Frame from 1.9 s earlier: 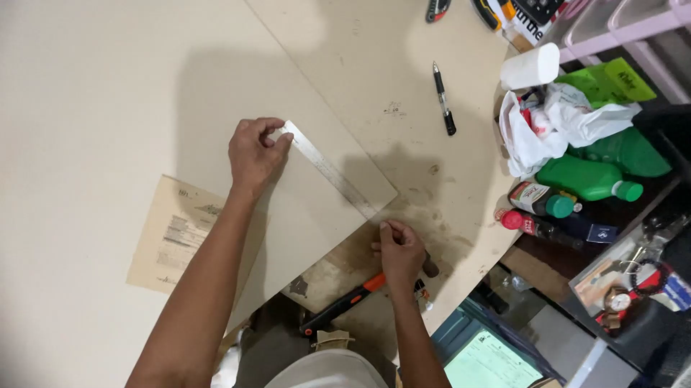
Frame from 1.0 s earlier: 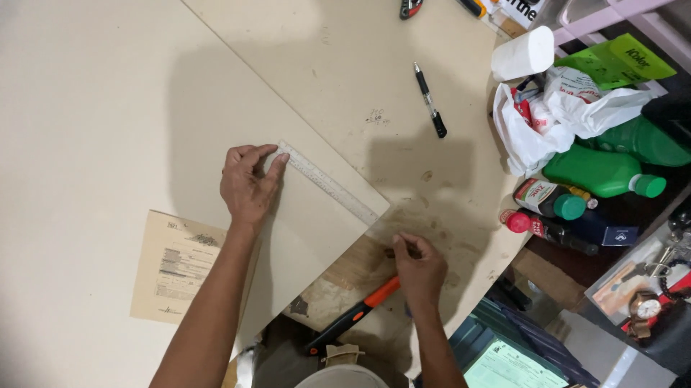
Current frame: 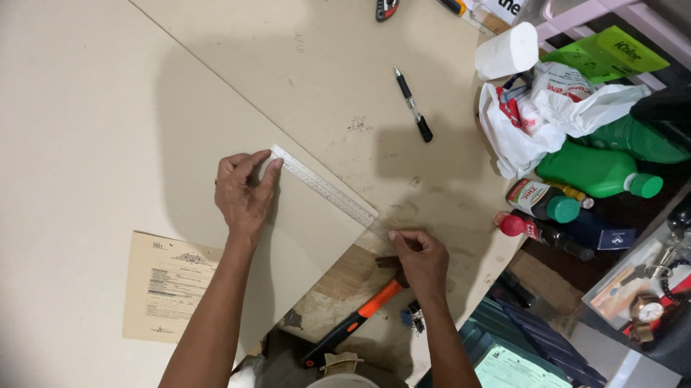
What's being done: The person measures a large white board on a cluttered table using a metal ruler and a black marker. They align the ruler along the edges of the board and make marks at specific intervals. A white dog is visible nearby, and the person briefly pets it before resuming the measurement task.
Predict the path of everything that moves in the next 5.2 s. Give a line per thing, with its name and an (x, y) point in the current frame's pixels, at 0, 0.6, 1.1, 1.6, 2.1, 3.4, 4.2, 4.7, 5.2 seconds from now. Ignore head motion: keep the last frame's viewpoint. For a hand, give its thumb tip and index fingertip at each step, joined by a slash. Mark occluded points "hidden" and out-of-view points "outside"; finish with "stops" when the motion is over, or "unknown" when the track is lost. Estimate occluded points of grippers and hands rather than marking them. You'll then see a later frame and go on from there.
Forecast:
metal ruler: (333, 193) (332, 195) (335, 194) (348, 193) (252, 134) (230, 114) stops
left hand: (278, 160)/(269, 154) (254, 153)/(258, 143) (260, 154)/(258, 158) (261, 155)/(257, 162) (258, 158)/(254, 165) (264, 159)/(260, 164) stops
right hand: (394, 233)/(395, 235) (395, 236)/(398, 237) (391, 236)/(391, 235) (401, 231)/(402, 232) (316, 179)/(319, 172) (293, 165)/(289, 156) stops

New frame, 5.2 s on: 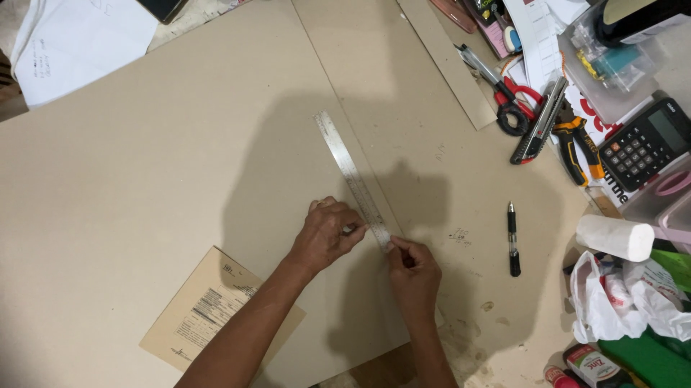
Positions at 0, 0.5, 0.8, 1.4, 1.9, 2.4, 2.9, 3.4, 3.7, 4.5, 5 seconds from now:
metal ruler: (355, 181) (357, 183) (359, 186) (360, 180) (382, 177) (292, 66) (289, 65) (366, 190) (392, 301) (409, 334) (418, 337)
left hand: (365, 229)/(356, 235) (366, 223)/(360, 232) (297, 126)/(298, 134) (309, 111)/(300, 116) (308, 113)/(299, 120) (304, 114)/(297, 120) (307, 114)/(299, 120) (317, 212)/(303, 189) (286, 357)/(284, 319) (361, 370)/(354, 348) (361, 376)/(360, 362)
right hand: (395, 250)/(391, 238) (396, 248)/(394, 239) (398, 248)/(393, 240) (406, 245)/(401, 235) (417, 239)/(417, 233) (330, 133)/(328, 126) (328, 130)/(327, 122) (420, 245)/(415, 244) (468, 323)/(462, 322) (475, 295)/(479, 279) (478, 300)/(481, 288)

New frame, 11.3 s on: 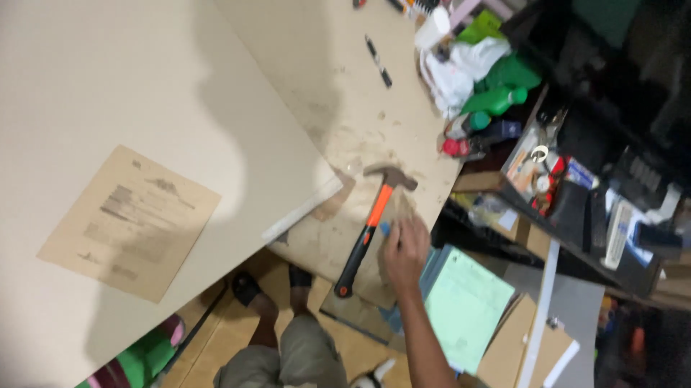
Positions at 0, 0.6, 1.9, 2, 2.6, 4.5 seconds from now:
orange and black claw hammer: (369, 228) (367, 230) (383, 197) stops
left hand: (196, 367)/(191, 354) (277, 244)/(276, 233) (276, 243)/(276, 232) (276, 244)/(274, 229) (232, 220)/(228, 207) (118, 78)/(118, 71)
right hand: (392, 226)/(396, 217) (377, 192)/(378, 179) (352, 170)/(361, 161) (352, 170)/(361, 156) (353, 151)/(358, 143) (287, 76)/(304, 58)

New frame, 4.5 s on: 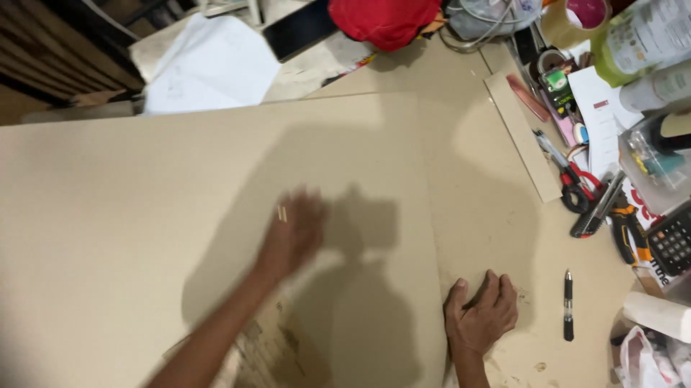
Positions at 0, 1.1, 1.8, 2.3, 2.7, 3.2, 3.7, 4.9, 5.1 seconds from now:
black pen: (569, 306) (569, 306) (569, 306) (567, 292) outside outside outside outside outside
left hand: (305, 211)/(307, 195) (400, 311)/(388, 281) (410, 320)/(397, 289) (404, 310)/(395, 280) (403, 311)/(390, 279) (407, 321)/(396, 293) (411, 320)/(400, 290) stops
right hand: (462, 284)/(492, 275) outside outside (556, 293)/(572, 280) (602, 385)/(595, 376) outside outside outside outside

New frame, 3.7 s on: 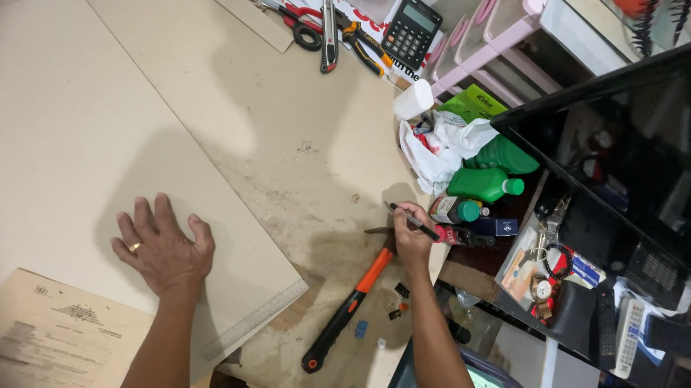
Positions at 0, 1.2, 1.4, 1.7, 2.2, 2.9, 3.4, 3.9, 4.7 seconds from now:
black pen: (415, 222) (412, 218) (415, 217) (418, 219) (414, 219) (412, 380) (379, 299) (338, 200) outside
left hand: (193, 220)/(161, 199) (192, 219)/(162, 198) (193, 219)/(160, 196) (198, 220)/(164, 196) (197, 217)/(166, 197) (170, 237)/(157, 221) (191, 219)/(155, 195) (179, 170)/(150, 142) (173, 148)/(139, 116)
right hand: (401, 209)/(399, 207) (398, 206)/(395, 205) (400, 205)/(397, 204) (402, 206)/(398, 205) (403, 206)/(398, 201) (414, 354)/(404, 345) (426, 334)/(430, 323) (329, 180)/(335, 175) outside

